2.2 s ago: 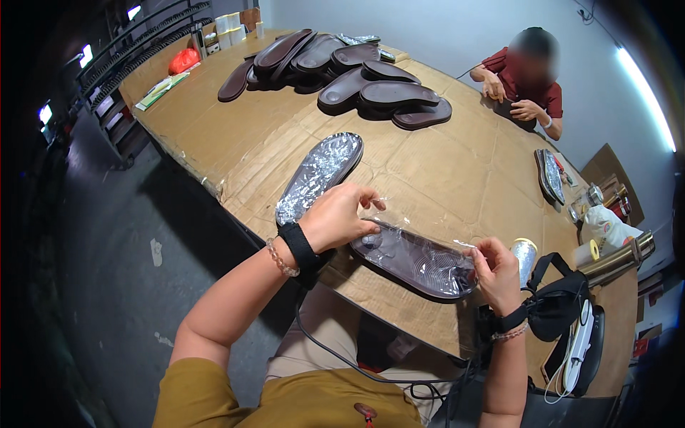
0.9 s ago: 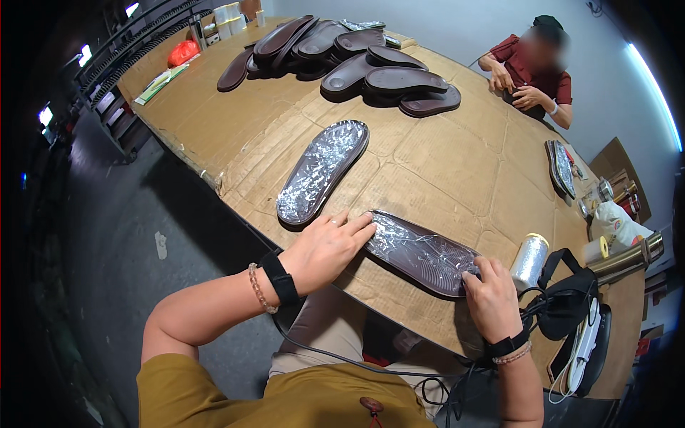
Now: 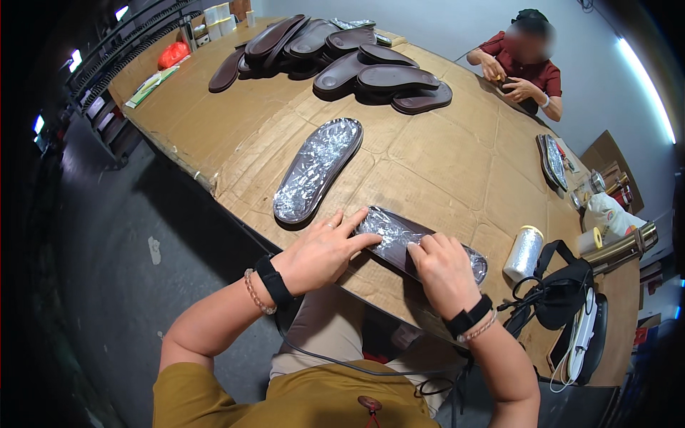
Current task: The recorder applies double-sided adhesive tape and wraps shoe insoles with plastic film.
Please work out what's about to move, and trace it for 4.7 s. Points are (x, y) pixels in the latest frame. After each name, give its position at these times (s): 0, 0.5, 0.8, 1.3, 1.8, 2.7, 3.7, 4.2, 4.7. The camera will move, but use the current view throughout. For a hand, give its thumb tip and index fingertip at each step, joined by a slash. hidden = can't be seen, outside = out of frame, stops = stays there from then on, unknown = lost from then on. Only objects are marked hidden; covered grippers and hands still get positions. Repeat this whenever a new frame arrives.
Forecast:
brown insole wrapped in plastic film: (412, 246) (422, 250) (419, 255) (410, 275) (414, 265) (415, 268) stops
left hand: (342, 256)/(375, 234) (340, 270)/(367, 227) (342, 270)/(367, 232) (356, 305)/(381, 259) (353, 298)/(383, 249) (481, 371)/(499, 361) (480, 383)/(477, 380) (373, 305)/(388, 287) (412, 309)/(402, 255)
right hand: (418, 263)/(422, 260) (377, 284)/(407, 234) (410, 303)/(433, 260) (429, 318)/(464, 279) (561, 277)/(538, 260) (583, 185)/(548, 179) (500, 190)/(478, 194) (509, 225)/(485, 230) (439, 308)/(430, 267)

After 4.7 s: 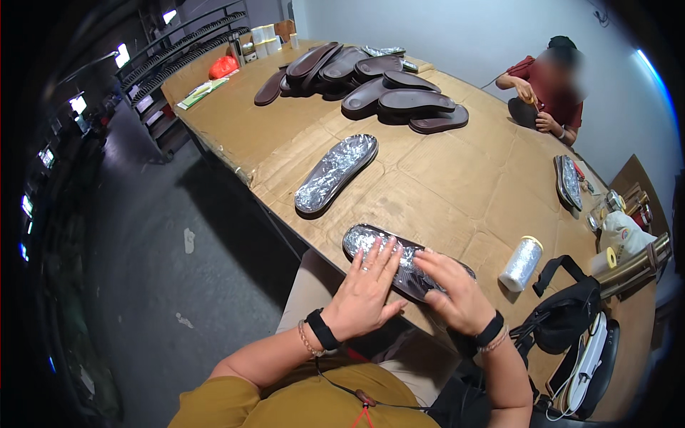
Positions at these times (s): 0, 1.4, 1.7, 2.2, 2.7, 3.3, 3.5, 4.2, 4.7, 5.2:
brown insole wrapped in plastic film: (409, 265) (400, 260) (407, 263) (371, 192) (342, 163) (318, 160) stops
brown insole: (364, 97) (364, 97) (364, 97) (364, 97) (364, 97) (364, 97) (364, 97) (391, 114) (420, 158) (407, 226)
brown insole: (415, 102) (415, 102) (415, 102) (415, 102) (415, 102) (415, 102) (420, 101) (448, 114) (483, 156) (486, 182)
brown insole: hidden hidden hidden hidden hidden hidden hidden (428, 96) (450, 129) (450, 129)
brown insole: (441, 121) (441, 121) (441, 121) (441, 121) (441, 121) (441, 121) (441, 121) (458, 121) (463, 122) (468, 124)
left hand: (403, 302)/(397, 249) (405, 316)/(416, 268) (375, 273)/(387, 214) (346, 223)/(321, 183) (336, 204)/(304, 184) (362, 260)/(364, 213) (373, 267)/(377, 234) (371, 261)/(376, 239) (371, 260)/(375, 242) (363, 226)/(359, 195)
right hand: (422, 298)/(420, 261) (419, 329)/(444, 271) (424, 321)/(440, 271) (450, 284)/(456, 243) (420, 248)/(418, 217) (418, 142)/(420, 123) (402, 133)/(403, 97) (415, 136)/(416, 113) (457, 200)/(457, 183) (511, 258)/(538, 247)

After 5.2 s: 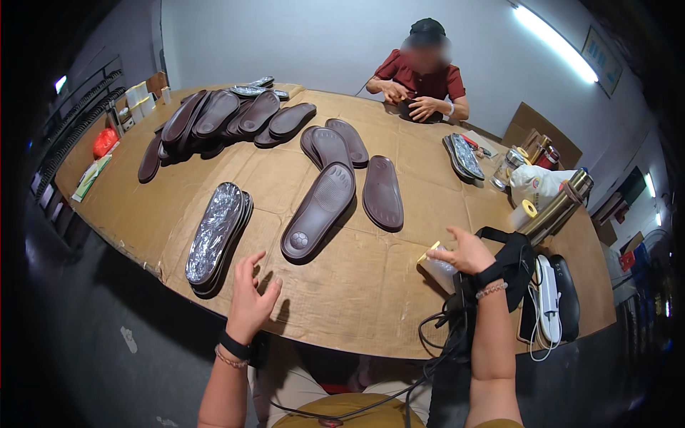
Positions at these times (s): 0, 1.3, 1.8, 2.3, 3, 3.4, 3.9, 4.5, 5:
roll of plastic film with yellow tape edge: (440, 269) (380, 297) (374, 306) (380, 305) (379, 311) (375, 313) (374, 323) (383, 338) (383, 334)
brown insole: (319, 211) (319, 211) (319, 211) (319, 211) (319, 211) (319, 211) (319, 211) (319, 211) (327, 280)
left hand: (278, 284)/(262, 254) (346, 314)/(336, 280) (353, 310)/(344, 296) (362, 318)/(353, 306) (354, 315)/(351, 316) (350, 314)/(344, 315) (343, 302)/(343, 290) (345, 311)/(342, 294) (320, 314)/(299, 268)
right hand: (429, 254)/(451, 231) (357, 304)/(370, 260) (359, 315)/(359, 265) (368, 311)/(365, 269) (370, 308)/(364, 275) (372, 312)/(369, 275) (371, 318)/(365, 287) (378, 328)/(359, 311) (378, 316)/(363, 304)

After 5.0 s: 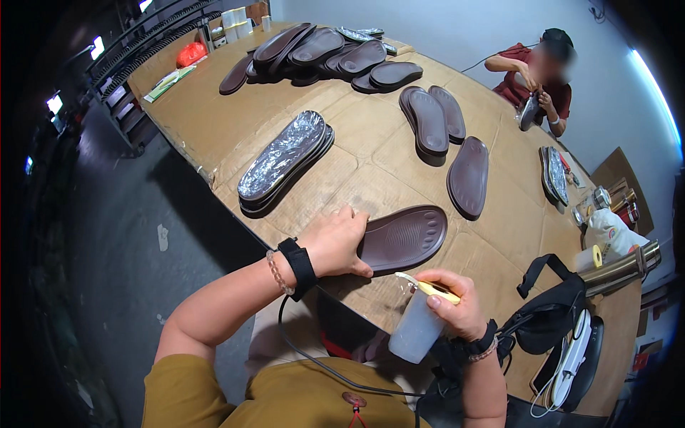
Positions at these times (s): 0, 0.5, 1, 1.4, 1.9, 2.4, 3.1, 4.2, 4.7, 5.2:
brown insole: (385, 242) (371, 258) (367, 267) stops
left hand: (364, 274)/(362, 218) (345, 268)/(367, 246) (377, 298)/(393, 280) (382, 293)/(379, 287) (387, 280)/(379, 275) (390, 277)/(380, 276) (388, 276)/(379, 274) (387, 276)/(378, 275) (387, 279)/(377, 275) (384, 280)/(378, 268)
right hand: (424, 299)/(413, 280) (428, 321)/(421, 286) (415, 332)/(410, 292) (414, 330)/(410, 289) (418, 324)/(428, 277) (419, 323)/(441, 279) (429, 322)/(445, 281) (426, 313)/(444, 282) stops

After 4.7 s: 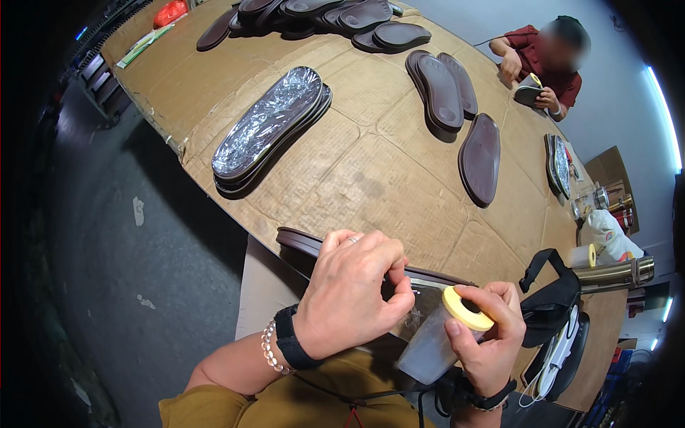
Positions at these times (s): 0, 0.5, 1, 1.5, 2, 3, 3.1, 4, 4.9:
brown insole: (375, 264) (374, 266) (375, 268) (377, 269) (379, 273) (383, 278) (383, 278) (388, 276) (390, 275)
left hand: (398, 282)/(388, 279) (395, 283)/(389, 271) (386, 292)/(412, 284) (386, 295)/(414, 282) (387, 294)/(422, 291) (385, 304)/(423, 299) (384, 304)/(422, 300) (387, 298)/(425, 299) (382, 292)/(430, 293)
right hand: (439, 327)/(461, 291) (438, 327)/(462, 292) (437, 329)/(460, 294) (436, 329)/(458, 295) (438, 331)/(461, 296) (463, 323)/(479, 299) (464, 323)/(479, 300) (465, 309)/(477, 303) (459, 307)/(464, 296)

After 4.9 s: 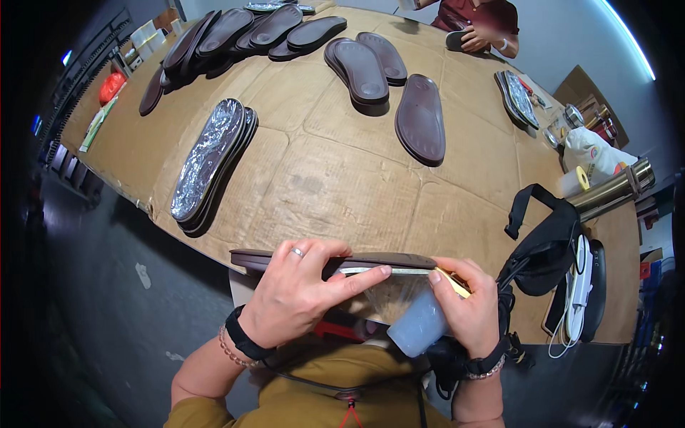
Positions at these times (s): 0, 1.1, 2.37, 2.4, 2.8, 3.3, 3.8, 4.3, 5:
roll of plastic film with yellow tape edge: (426, 317) (428, 313) (425, 314) (426, 313) (431, 303) (433, 299) (427, 308) (427, 325) (456, 313)
brown insole: (339, 263) (346, 267) (349, 263) (349, 261) (350, 249) (346, 239) (359, 251) (373, 267) (378, 274)
left hand: (339, 282)/(384, 270) (352, 285)/(397, 273) (338, 284)/(394, 272) (339, 287)/(395, 275) (310, 270)/(340, 258) outside (371, 292)/(376, 216) (400, 296)/(411, 234) (406, 313)/(431, 248)
right hand: (431, 276)/(437, 263) (435, 276)/(442, 269) (427, 274)/(419, 250) (427, 276)/(418, 253) (437, 262)/(427, 246) (446, 252)/(431, 240) (435, 267)/(427, 247) (431, 289)/(431, 256) (434, 313)/(461, 267)

